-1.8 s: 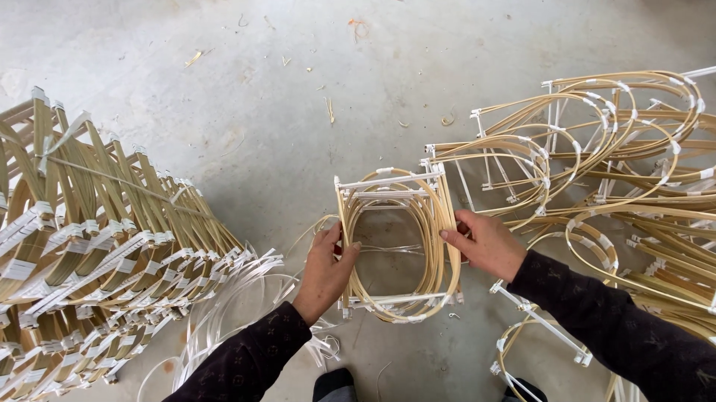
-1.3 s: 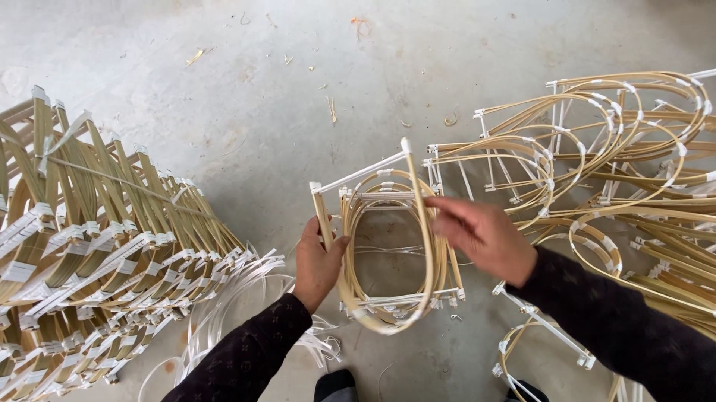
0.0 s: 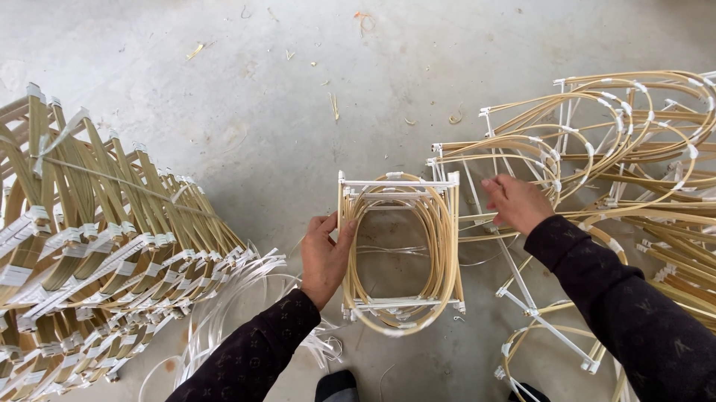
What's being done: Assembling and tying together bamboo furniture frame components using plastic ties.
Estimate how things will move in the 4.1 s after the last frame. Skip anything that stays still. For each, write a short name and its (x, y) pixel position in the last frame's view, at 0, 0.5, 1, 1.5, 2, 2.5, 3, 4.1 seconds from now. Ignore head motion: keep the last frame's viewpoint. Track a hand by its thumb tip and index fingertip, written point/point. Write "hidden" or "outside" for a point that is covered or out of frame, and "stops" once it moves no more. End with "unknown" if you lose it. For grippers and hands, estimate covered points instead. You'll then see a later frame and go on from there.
stack of U-shaped bamboo frames: (399, 250) (398, 247) (400, 248) (400, 270) (377, 292) stops
U-shaped bamboo frame: (399, 255) (393, 250) (400, 250) (403, 276) (405, 283) hidden hidden hidden
white plastic tie: (386, 250) (386, 250) (386, 250) (386, 250) (331, 264) (304, 274) (297, 276) (242, 367)
left hand: (352, 224)/(346, 213) (344, 234)/(348, 223) (334, 235)/(352, 243) (338, 251)/(354, 260) (334, 276)/(335, 268) (301, 287)/(311, 284) (319, 278)/(328, 274) (330, 279)/(340, 270)
right hand: (484, 183)/(491, 192) (447, 237)/(445, 212) (452, 227)/(434, 234) (454, 250)/(435, 258) (478, 202)/(467, 192) (381, 275)/(381, 268) (393, 271)/(397, 264) (343, 292)/(330, 283)

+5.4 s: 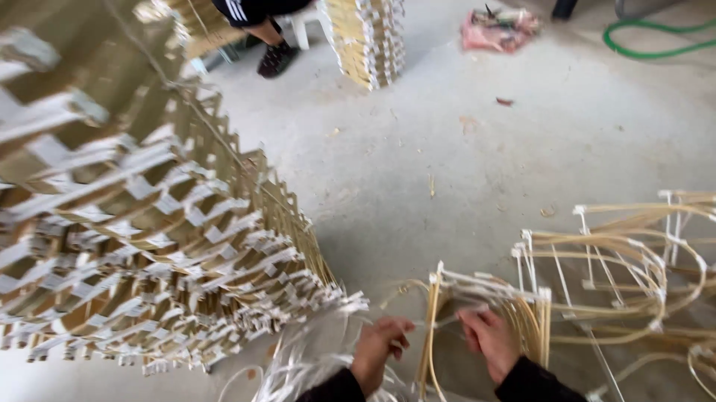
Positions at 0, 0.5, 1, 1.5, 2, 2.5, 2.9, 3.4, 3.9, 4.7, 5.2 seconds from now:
white plastic tie: (431, 325) (437, 337) (441, 292) (438, 304) (439, 302) (435, 307) (433, 309) (434, 314) hidden hidden hidden
white plastic tie: hidden hidden hidden hidden hidden hidden hidden hidden hidden (544, 357) (558, 343)
left hand: (402, 327)/(409, 329) (407, 312)/(400, 331) (421, 289)/(428, 305) (446, 312)/(454, 290) (436, 308)/(437, 303) (429, 312)/(430, 307) (428, 310)/(427, 306) (428, 318)/(420, 317) (493, 341)/(492, 326) (465, 331)/(464, 326) (460, 342)/(454, 335)
right hand: (466, 311)/(462, 318) (473, 315)/(469, 329) (462, 300)/(455, 293) (444, 308)/(443, 302) (449, 313)/(444, 308) (439, 311)/(441, 308) (443, 310)/(436, 308) (447, 310)/(445, 305) (550, 283)/(540, 269) (596, 375)/(594, 371) (628, 353)/(613, 343)

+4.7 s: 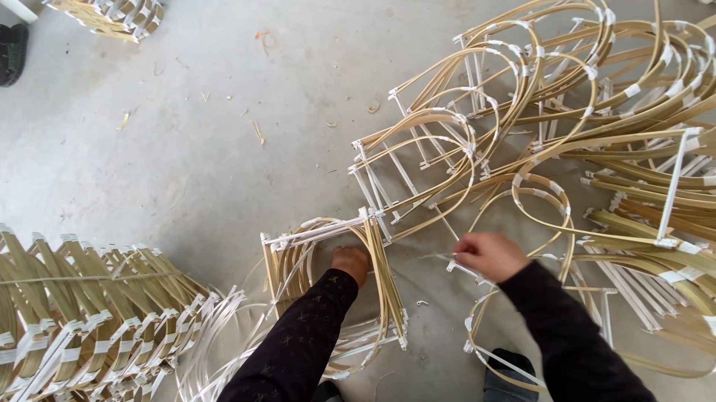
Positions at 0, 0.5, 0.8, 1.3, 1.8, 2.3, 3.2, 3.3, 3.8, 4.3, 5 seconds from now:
white plastic tie: (425, 257) (422, 249) (399, 270) (390, 287) (412, 277) (398, 251) (383, 281) (387, 277) (405, 250) (409, 237) (399, 247)
left hand: (359, 269)/(358, 263) (351, 288)/(346, 283) (366, 284)/(360, 298) (398, 306)/(402, 297) (397, 288)/(405, 285) (400, 305)/(407, 298) (355, 270)/(362, 306) (364, 273)/(360, 308) (393, 266)/(394, 284) (411, 262)/(405, 269) (394, 271)/(394, 270)
right hand: (457, 261)/(457, 256) (455, 248)/(444, 242) (435, 257)/(429, 252) (400, 291)/(387, 277) (432, 266)/(421, 246) (420, 257)/(411, 251) (412, 235)/(409, 245) (405, 228)/(405, 238) (424, 246)/(414, 242) (401, 266)/(396, 260) (409, 256)/(403, 252)

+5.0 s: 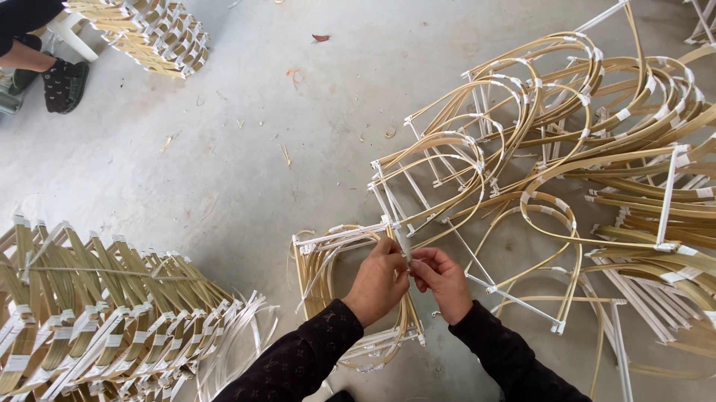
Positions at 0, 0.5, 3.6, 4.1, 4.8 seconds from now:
white plastic tie: (407, 255) (403, 272) hidden hidden hidden
right hand: (417, 265)/(411, 262) (413, 274)/(401, 271) unknown

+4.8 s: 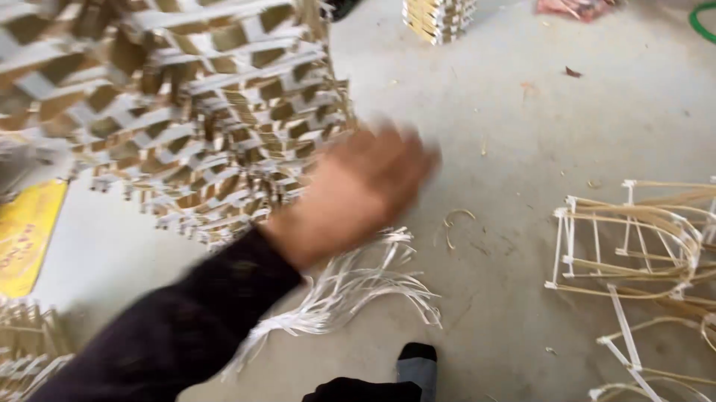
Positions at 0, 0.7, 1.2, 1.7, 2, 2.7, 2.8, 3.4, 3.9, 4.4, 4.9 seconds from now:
bundle of white plastic ties: (330, 290) (330, 290) (330, 290) (330, 290) (330, 290) (398, 257) (417, 247) stops
pair of long white plastic ties: hidden (444, 295) (459, 331) (464, 338) (481, 339) (529, 290) (494, 284) (575, 353) (549, 312) (533, 310) (526, 315)
U-shaped bamboo frame: hidden hidden hidden hidden (646, 252) (646, 252) (646, 252) (646, 252) (633, 242) (540, 317) (554, 332)
left hand: (407, 172)/(424, 150) (432, 301)/(430, 301) (432, 282)/(426, 273) (451, 284)/(450, 283) (485, 316)/(482, 318) unknown
right hand: (619, 392)/(604, 375) (556, 360)/(548, 354) (507, 325)/(496, 329) (499, 318)/(488, 312) (497, 313)/(492, 315) (629, 311)/(622, 309) (583, 323)/(576, 321) (686, 370)/(686, 375) (710, 272)/(709, 272) (578, 285)/(579, 282) (552, 312)/(529, 309)

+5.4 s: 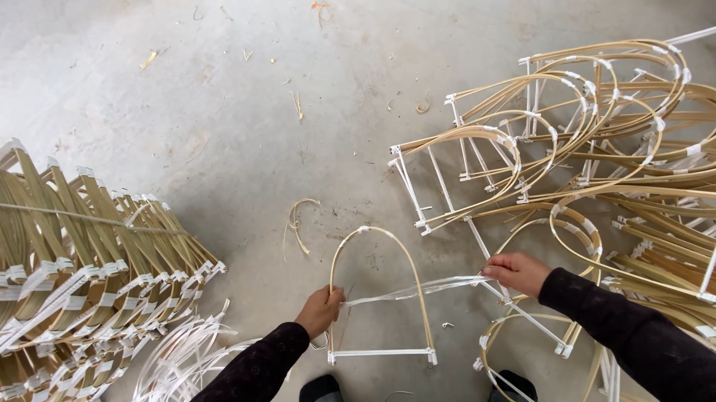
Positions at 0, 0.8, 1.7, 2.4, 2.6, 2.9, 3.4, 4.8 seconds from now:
pair of long white plastic ties: (408, 291) (388, 291) stops
U-shaped bamboo frame: (459, 175) (431, 114) (375, 295) (374, 289) stops
U-shaped bamboo frame: (456, 168) (449, 92) (266, 227) (395, 276) (386, 284) (377, 284) (376, 287) (364, 295)
U-shaped bamboo frame: hidden hidden (487, 160) (487, 160) (487, 160) (487, 160) (449, 155) (363, 314)
left hand: (340, 289)/(341, 301) (351, 276)/(332, 249) (208, 233)/(204, 197) (326, 314)/(333, 290) (329, 347)/(341, 333) (331, 341)/(345, 324) (338, 305)/(321, 267) (301, 295)/(305, 279)
right hand: (485, 269)/(483, 277) (479, 171)/(482, 158) (418, 271)/(415, 276) (455, 262)/(439, 256) (450, 287)/(434, 287) (448, 291)/(430, 285) (478, 195)/(480, 183) (422, 269)/(405, 258)

